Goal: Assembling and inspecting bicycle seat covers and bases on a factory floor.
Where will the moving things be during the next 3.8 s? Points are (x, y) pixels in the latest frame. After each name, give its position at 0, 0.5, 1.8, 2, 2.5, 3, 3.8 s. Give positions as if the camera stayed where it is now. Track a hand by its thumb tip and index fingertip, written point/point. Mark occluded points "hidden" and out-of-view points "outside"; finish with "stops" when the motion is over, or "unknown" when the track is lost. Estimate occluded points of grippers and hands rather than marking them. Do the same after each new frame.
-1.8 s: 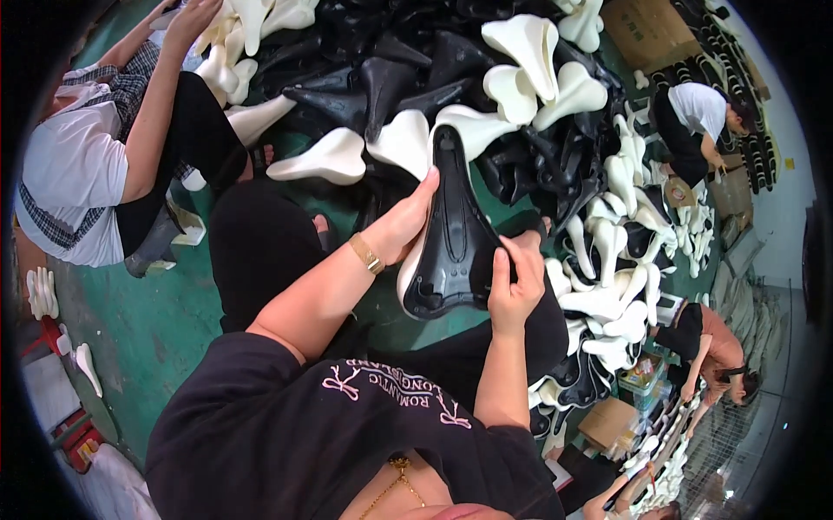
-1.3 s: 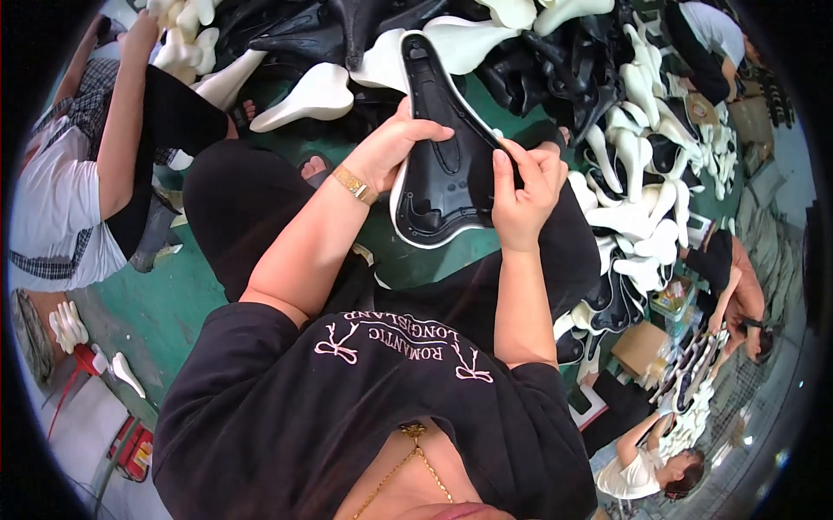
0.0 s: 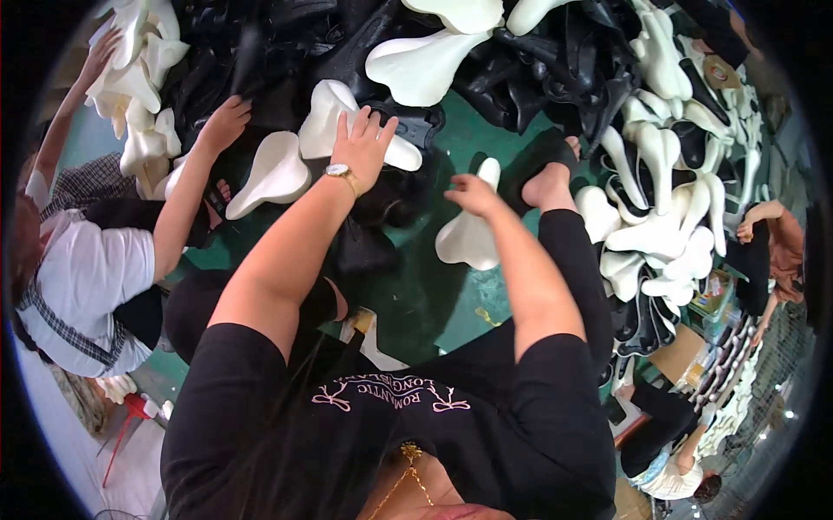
white foam saddle pad: (332, 123) (364, 108) (357, 304) (358, 310) (352, 304) (356, 285) hidden
black plastic saddle base: (387, 201) (413, 161) (358, 329) (354, 339) (349, 337) (375, 308) hidden
white foam saddle pad: (419, 65) (419, 65) (419, 65) (419, 65) (419, 65) (419, 65) (452, 73)
left hand: (381, 145)/(399, 118) (320, 67)/(313, 66) (324, 174)/(391, 177) (342, 190)/(389, 182) (381, 223)/(377, 187) (371, 205)/(375, 178) (450, 53)/(440, 38)
right hand: (451, 190)/(462, 179) (389, 190)/(395, 177) (483, 271)/(481, 251) (479, 271)/(478, 255) (461, 261)/(459, 250) (439, 285)/(478, 225) (492, 119)/(491, 109)

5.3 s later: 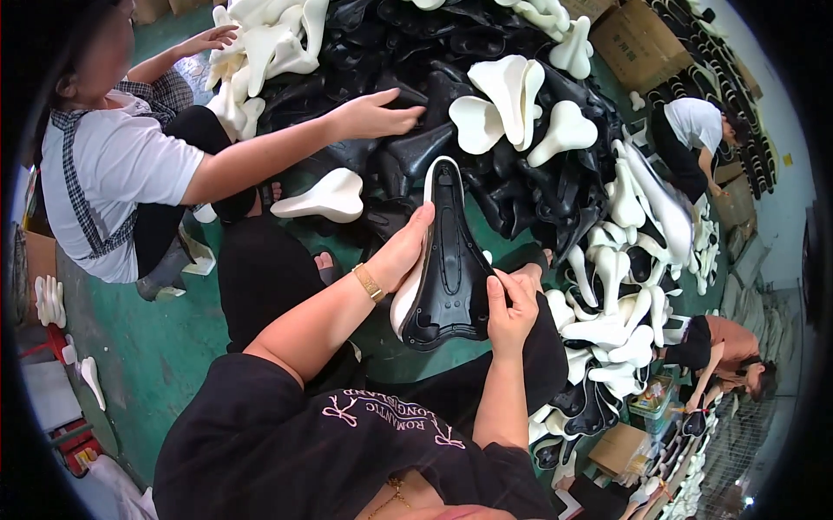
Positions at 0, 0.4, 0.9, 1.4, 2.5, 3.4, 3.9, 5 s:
white foam saddle pad: (405, 296) (400, 294) (397, 281) (484, 269) hidden hidden hidden hidden
black plastic saddle base: (448, 273) (439, 268) (440, 267) (510, 262) hidden hidden hidden hidden
white foam saddle pad: (502, 91) (502, 91) (502, 91) (502, 91) (505, 98) (409, 263) (378, 216) (364, 246)
white foam saddle pad: (532, 88) (532, 88) (532, 88) (532, 88) (516, 80) (457, 226) (469, 243) (446, 203)
white foam saddle pad: (476, 123) (476, 123) (476, 123) (476, 123) (510, 155) (470, 217) stops
left hand: (426, 202)/(458, 222) (448, 242)/(446, 216) (431, 233)/(432, 222) (456, 203)/(446, 204) (476, 102)/(481, 83) (416, 180)/(437, 188) (336, 129)/(350, 139) (361, 155)/(387, 189)
right hand: (488, 280)/(493, 270) (482, 269)/(487, 257) (468, 301)/(482, 265) (559, 263)/(540, 261) (504, 219)/(512, 210) (442, 232)/(452, 211) (491, 233)/(490, 234) (470, 283)/(479, 263)

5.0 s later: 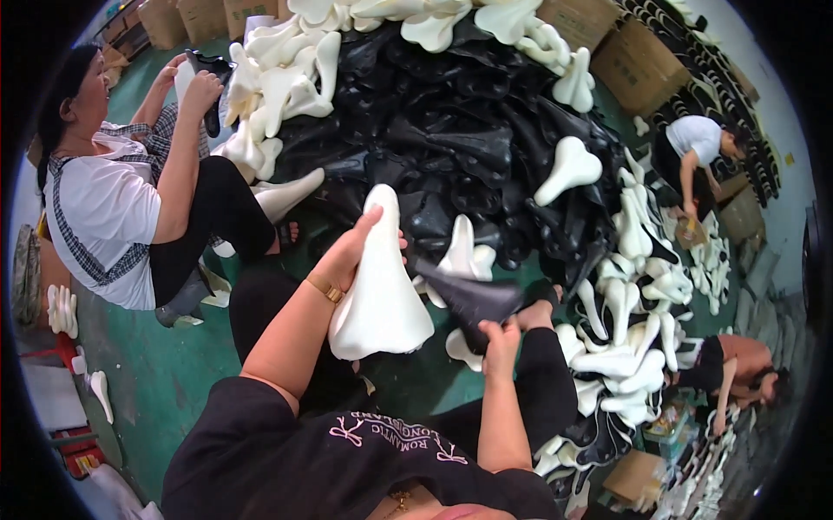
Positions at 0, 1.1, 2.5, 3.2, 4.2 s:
white foam saddle pad: (380, 292) (419, 299) (405, 310) (396, 319) hidden
white foam saddle pad: (459, 253) (459, 253) (459, 253) hidden (470, 269)
black plastic saddle base: (475, 302) (524, 273) (444, 276) (433, 274) hidden
left hand: (376, 205)/(401, 237) (401, 219)/(425, 234) (422, 246)/(440, 254) (411, 248)/(429, 250) (436, 274)/(435, 270)
right hand: (480, 325)/(489, 305) (531, 326)/(535, 291) (394, 335)/(415, 295) (505, 303)/(516, 284) (563, 269)/(558, 272)

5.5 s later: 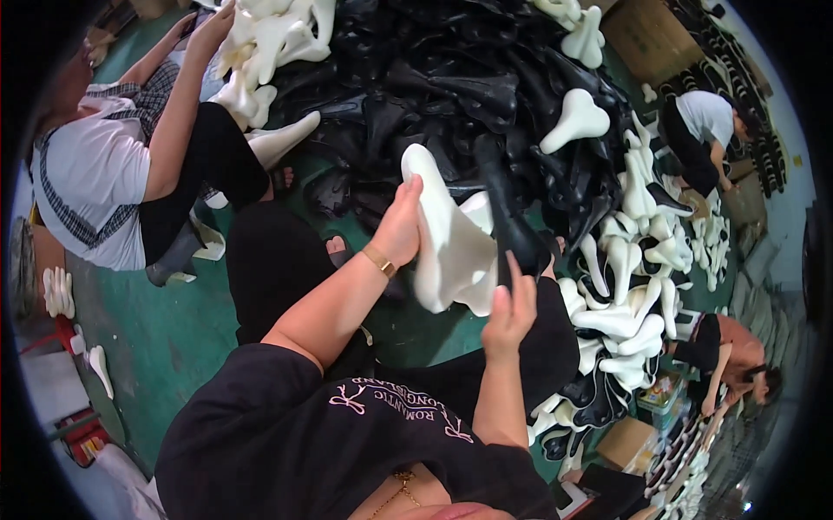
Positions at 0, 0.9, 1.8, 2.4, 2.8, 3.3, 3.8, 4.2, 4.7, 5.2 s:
white foam saddle pad: (445, 244) (421, 195) (415, 264) (429, 278) (474, 274) hidden hidden hidden hidden hidden
white foam saddle pad: (478, 212) (478, 212) (478, 212) (478, 212) (478, 212) (481, 204) (492, 186) stops
white foam saddle pad: (577, 120) (577, 120) (577, 120) (577, 120) (577, 120) (577, 120) (580, 116) (459, 170) (406, 172) (394, 175)
black plastic saddle base: (510, 221) (470, 232) (452, 231) (456, 239) (489, 245) hidden hidden hidden hidden hidden
black plastic saddle base: hidden hidden hidden hidden hidden hidden (395, 206) (395, 241) (396, 272) (485, 220)
left hand: (415, 176)/(431, 179) (439, 187)/(442, 191) (434, 185)/(430, 179) (426, 159)/(424, 146) (429, 180)/(414, 168) (443, 217)/(440, 210) (445, 226)/(443, 221) (449, 208)/(461, 163) (408, 164)/(391, 150) (370, 130)/(379, 135)
right hand: (501, 287)/(515, 256) (430, 273)/(444, 242) (493, 270)/(525, 254) (467, 284)/(479, 262) (522, 270)/(520, 255) (584, 173)/(581, 171) (546, 144)/(553, 135) (488, 209)/(479, 200) (401, 265)/(401, 254) (510, 241)/(499, 229)

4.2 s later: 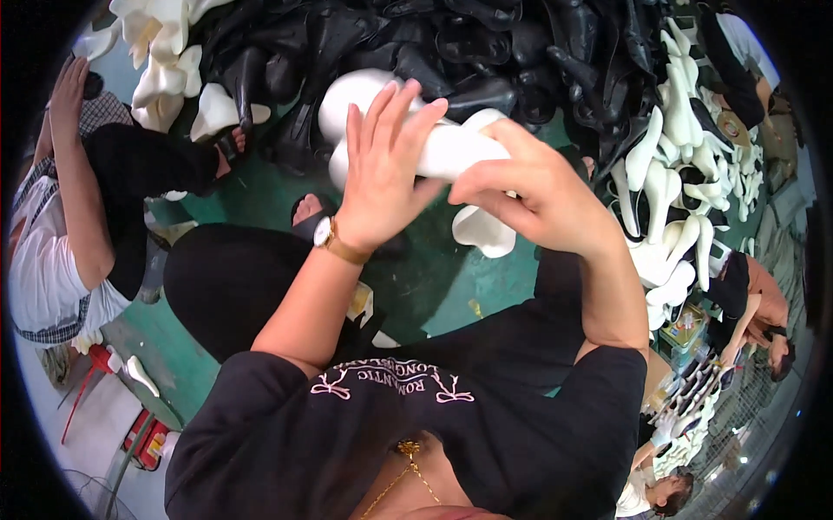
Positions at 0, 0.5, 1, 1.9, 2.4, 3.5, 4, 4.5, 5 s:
white foam saddle pad: (484, 121) (484, 121) (484, 121) (484, 121) (484, 121) (484, 121) (484, 121) (484, 121) (493, 178)
white foam saddle pad: (423, 140) (355, 130) (332, 148) (380, 299) (366, 278) (401, 286) (418, 288) (641, 187) hidden
black plastic saddle base: (378, 189) (391, 210) (487, 167) (436, 191) (429, 188) (457, 205) (476, 216) (673, 176) hidden
left hand: (428, 171)/(434, 108) (355, 118)/(328, 99) (270, 102)/(298, 91) (318, 144)/(396, 135) (373, 160)/(374, 138) (439, 215)/(447, 179) (453, 201)/(455, 187) (428, 157)/(420, 136) (417, 163)/(415, 149)
right hand: (484, 183)/(468, 174) (392, 208)/(391, 194) (522, 202)/(507, 181) (426, 295)/(427, 259) (390, 288)/(390, 255) (496, 245)/(550, 206) (476, 265)/(484, 231) (673, 225)/(664, 210) (467, 221)/(508, 186)

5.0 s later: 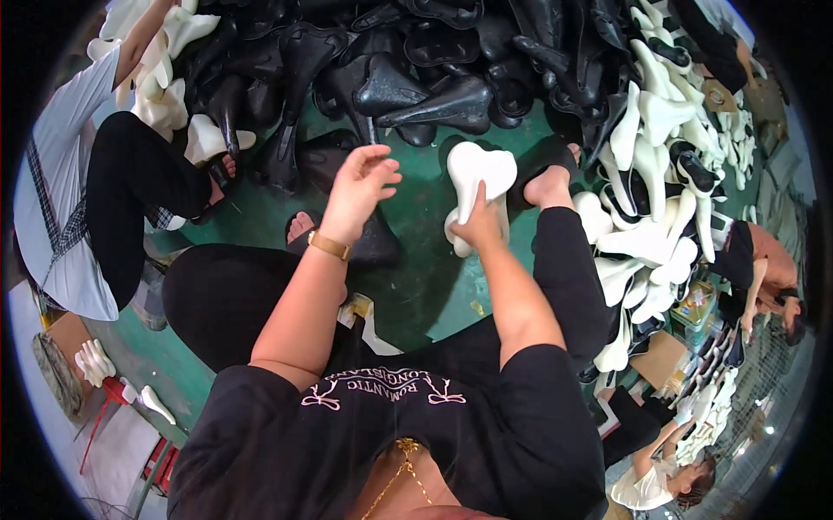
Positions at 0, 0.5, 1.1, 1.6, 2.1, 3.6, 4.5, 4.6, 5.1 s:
white foam saddle pad: (478, 175) (377, 159) (346, 171) (384, 236) (360, 326) (450, 312) hidden hidden hidden
black plastic saddle base: (376, 242) (376, 242) (452, 212) (406, 297) (379, 282) (458, 264) hidden hidden hidden
white foam saddle pad: hidden hidden hidden hidden hidden hidden (469, 200) (420, 217) (392, 184)
black plastic saddle base: hidden hidden hidden hidden hidden hidden (453, 113) (453, 113) (431, 120)
left hand: (394, 166)/(392, 154) (383, 167)/(377, 145) (276, 126)/(315, 115) (331, 151)/(379, 136) (343, 162)/(408, 150) (323, 145)/(322, 130) (410, 170)/(401, 167) (414, 173)/(408, 167) (380, 160)/(378, 141)
right hand: (456, 221)/(494, 182) (451, 166)/(431, 180) (464, 202)/(463, 198) (479, 292)/(490, 250) (423, 295)/(426, 262) (507, 266)/(499, 240) (480, 212)/(464, 191) (460, 209)/(438, 190) (468, 167)/(473, 159)

